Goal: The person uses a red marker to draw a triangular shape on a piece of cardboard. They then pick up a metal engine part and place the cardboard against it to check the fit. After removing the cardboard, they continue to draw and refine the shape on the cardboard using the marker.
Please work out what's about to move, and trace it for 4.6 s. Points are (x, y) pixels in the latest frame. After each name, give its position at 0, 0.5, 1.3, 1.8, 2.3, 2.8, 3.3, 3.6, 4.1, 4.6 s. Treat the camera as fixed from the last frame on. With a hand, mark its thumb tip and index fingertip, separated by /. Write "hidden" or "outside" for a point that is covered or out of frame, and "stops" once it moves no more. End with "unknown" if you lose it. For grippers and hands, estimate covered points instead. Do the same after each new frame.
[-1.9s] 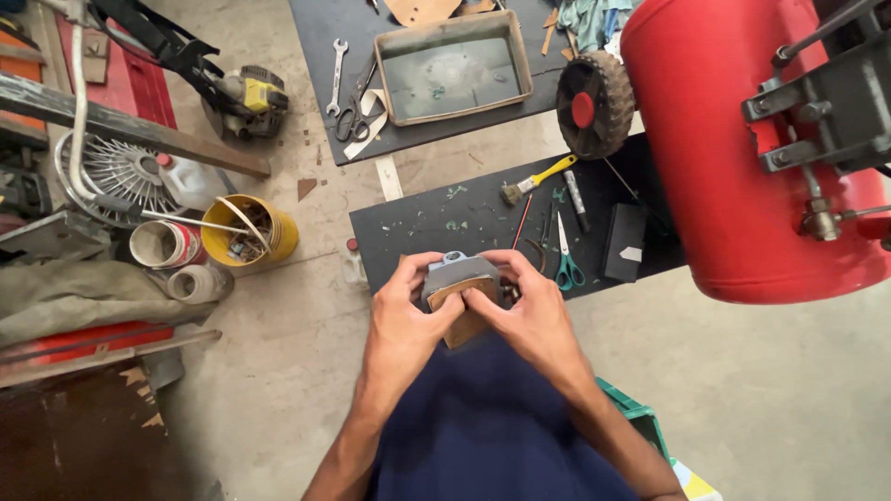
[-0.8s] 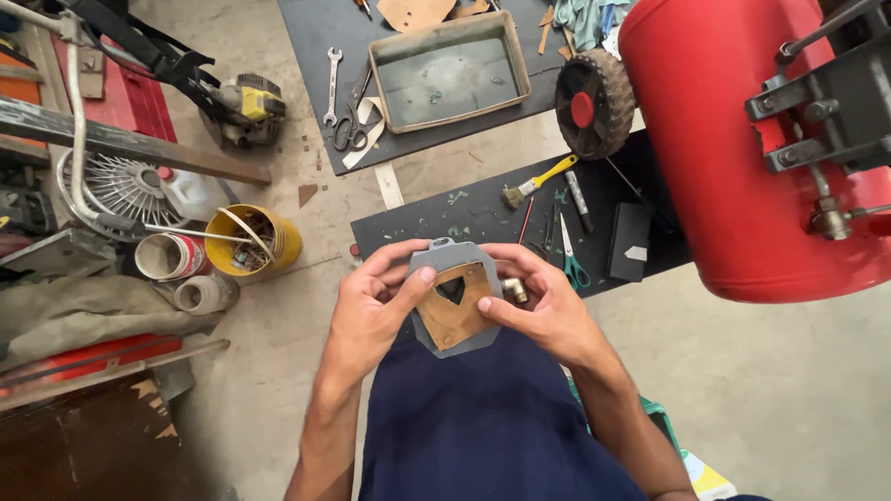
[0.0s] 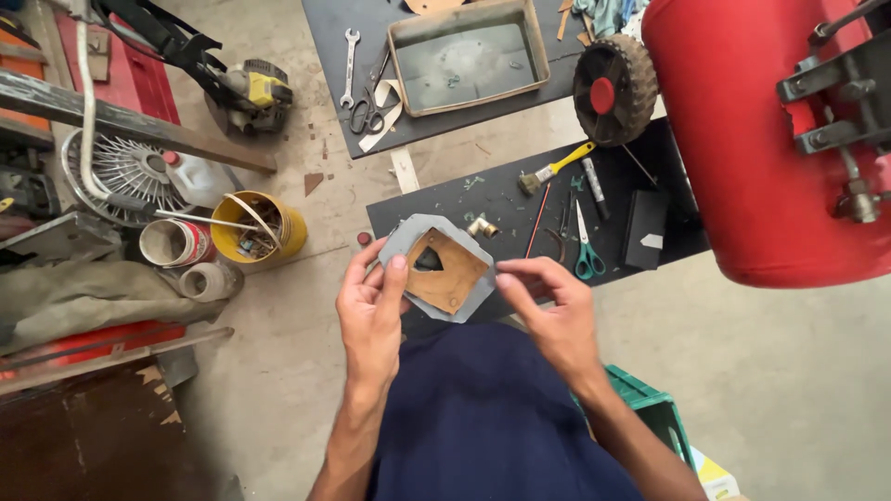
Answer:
brown cardboard gasket with triangular hole: (445, 271) (538, 243) (561, 219) (506, 249) (510, 258) (508, 270) (505, 279) (506, 278) (490, 282) (489, 285)
gray metal engine part: (437, 269) (414, 275) (471, 259) (501, 252) (506, 259) (500, 269) (499, 277) (500, 279) (488, 282) (467, 286)
left hand: (397, 263)/(387, 244) (370, 274)/(366, 259) (433, 253)/(421, 238) (458, 247)/(450, 219) (470, 251)/(460, 224) (480, 256)/(456, 238) (497, 276)/(473, 231) (503, 273)/(478, 242) (469, 271)/(453, 248) (452, 275)/(438, 263)
right hand: (497, 280)/(499, 267) (570, 266)/(570, 259) (591, 256)/(606, 258) (537, 296)/(539, 293) (521, 261)/(527, 235) (527, 271)/(528, 242) (522, 283)/(527, 252) (521, 280)/(523, 253) (511, 279)/(532, 235) (482, 310)/(483, 259)

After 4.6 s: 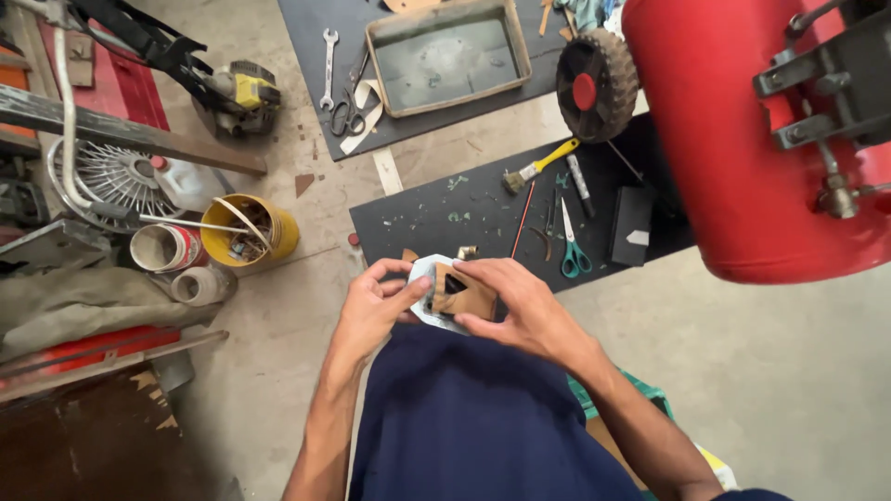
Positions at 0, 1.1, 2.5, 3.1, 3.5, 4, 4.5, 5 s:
brown cardboard gasket with triangular hole: (464, 292) (615, 255) (444, 297) (413, 286) (421, 287) (421, 281) stops
gray metal engine part: (445, 292) (472, 220) stops
red marker-like craft knife: hidden (461, 274) (461, 274) (457, 271) (494, 271) (461, 284) (470, 275) (508, 269)
left hand: (429, 282)/(417, 269) (450, 221)/(438, 216) (430, 309)/(425, 302) (396, 288)/(397, 282) (419, 307)/(403, 295) (415, 292)/(403, 275) (415, 290)/(406, 273) (420, 297)/(402, 273)
right hand: (457, 318)/(456, 267) (643, 262)/(628, 257) (467, 297)/(462, 282) (465, 281)/(465, 263) (477, 287)/(481, 278) (436, 277)/(436, 271) (444, 268)/(445, 265) (481, 251)/(490, 253)

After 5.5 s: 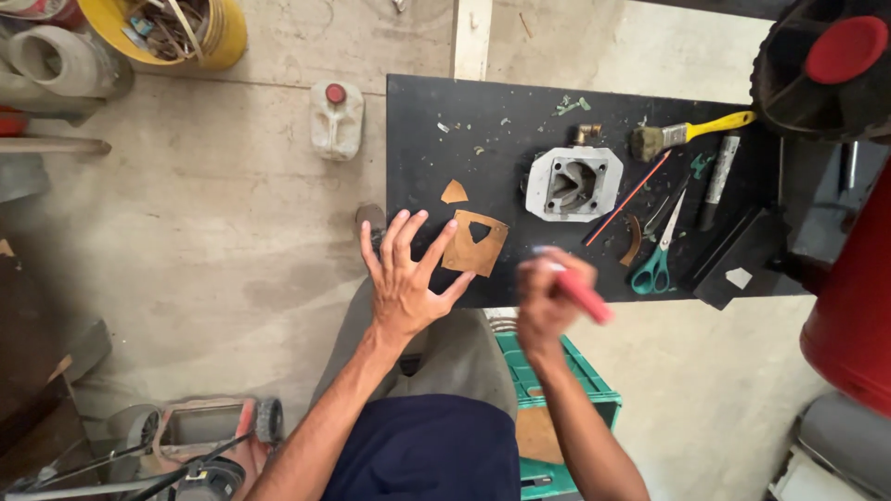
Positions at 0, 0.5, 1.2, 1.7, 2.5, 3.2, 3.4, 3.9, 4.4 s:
red marker-like craft knife: (575, 288) (518, 259) (503, 263) (501, 263) (497, 266) (501, 268) (501, 268) (504, 269) (528, 260)
left hand: (471, 269)/(457, 224) (467, 267)/(456, 222) (457, 259)/(452, 221) stops
right hand: (548, 257)/(552, 252) (492, 239)/(498, 242) (477, 241)/(483, 239) (476, 240)/(483, 239) (472, 239)/(480, 244) (477, 243)/(484, 252) (478, 245)/(486, 256) (478, 244)/(485, 255) (498, 239)/(501, 244)

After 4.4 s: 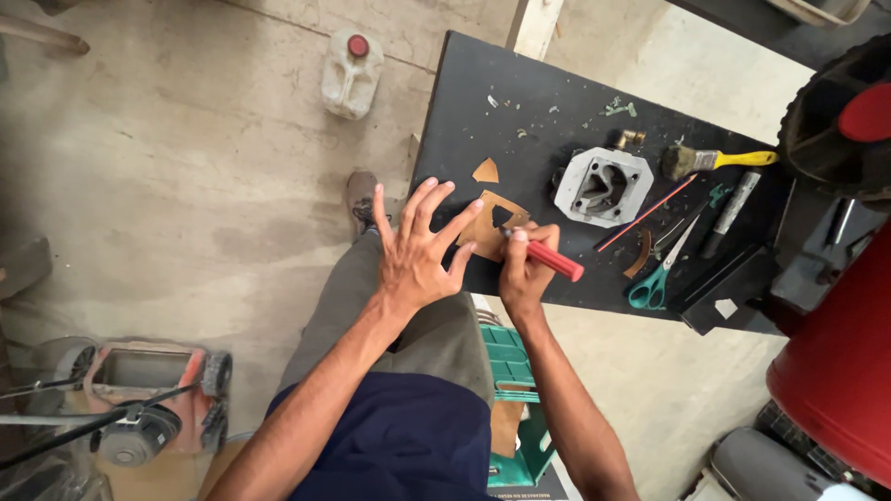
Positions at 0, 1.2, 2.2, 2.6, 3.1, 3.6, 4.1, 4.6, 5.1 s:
red marker-like craft knife: (546, 256) (529, 256) (547, 251) (548, 251) (551, 251) (530, 259) (523, 260) (518, 264) (521, 267)
right hand: (520, 229)/(520, 235) (504, 231)/(507, 240) (523, 228)/(519, 235) (520, 226)/(518, 234) (525, 228)/(522, 236) (504, 232)/(508, 240) (499, 231)/(505, 244) (496, 235)/(502, 245) (497, 240)/(503, 248)

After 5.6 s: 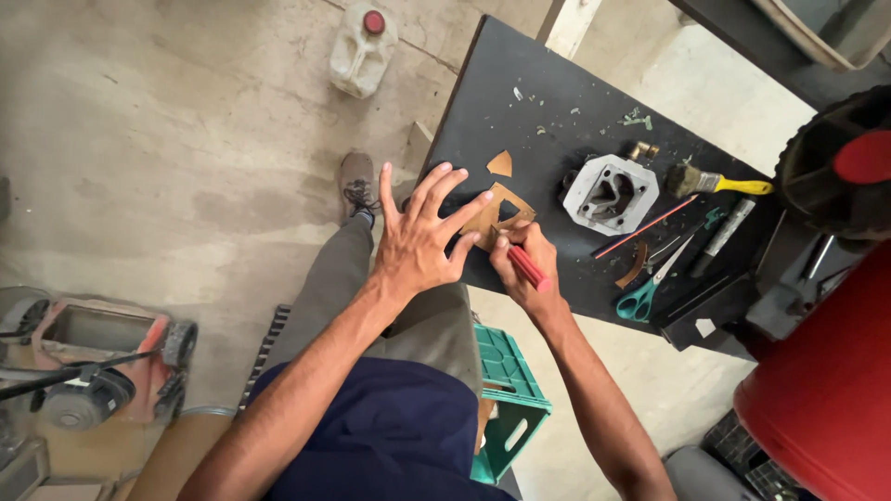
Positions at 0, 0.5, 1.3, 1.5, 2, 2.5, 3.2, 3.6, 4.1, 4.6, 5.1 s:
brown cardboard gasket with triangular hole: (498, 216) (495, 218) (499, 226) (501, 219) (510, 216) (512, 214) (530, 226) (576, 262) (583, 288) (531, 233) (524, 217)
red marker-like craft knife: (525, 264) (528, 267) (564, 264) (554, 265) (544, 260) (565, 265) (607, 310) (671, 296) (659, 303) (686, 322) (569, 237)
left hand: (477, 231)/(492, 196) (476, 233)/(491, 198) (469, 218)/(519, 196) (481, 202)/(490, 183) (482, 228)/(509, 193) (489, 234)/(505, 193) (518, 222)/(514, 215) (547, 261)/(538, 247) (564, 285)/(568, 285) (512, 236)/(505, 227) (499, 214)/(495, 209)
right hand: (501, 238)/(509, 241) (499, 241)/(508, 243) (544, 235)/(551, 225) (538, 234)/(543, 227) (520, 230)/(522, 237) (549, 235)/(546, 243) (604, 272)/(601, 257) (639, 268)/(639, 268) (602, 276)/(628, 292) (712, 300)/(699, 274) (547, 222)/(555, 211)

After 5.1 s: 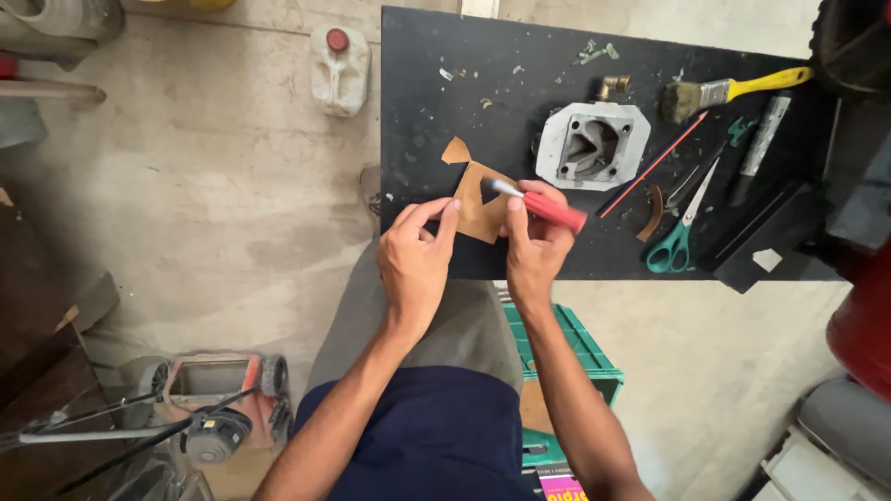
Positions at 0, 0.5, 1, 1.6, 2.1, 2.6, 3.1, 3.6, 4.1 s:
brown cardboard gasket with triangular hole: (484, 202) (484, 197) (483, 196) (483, 196) (477, 196) (474, 197) (471, 197) stops
red marker-like craft knife: (544, 207) (533, 208) (529, 209) (520, 210) (506, 221) stops
left hand: (455, 206)/(453, 202) (456, 199)/(452, 198) (457, 199)/(453, 199) (456, 199)/(455, 199) (458, 197)/(422, 211) (456, 199)/(420, 213) (454, 200)/(416, 214) stops
right hand: (516, 198)/(523, 184) (506, 193)/(515, 189) (501, 193)/(509, 189) (491, 194)/(500, 192) (485, 195)/(485, 196) (485, 192)/(488, 198) (484, 192)/(489, 200) (483, 194)/(490, 202) (487, 195)/(494, 207)

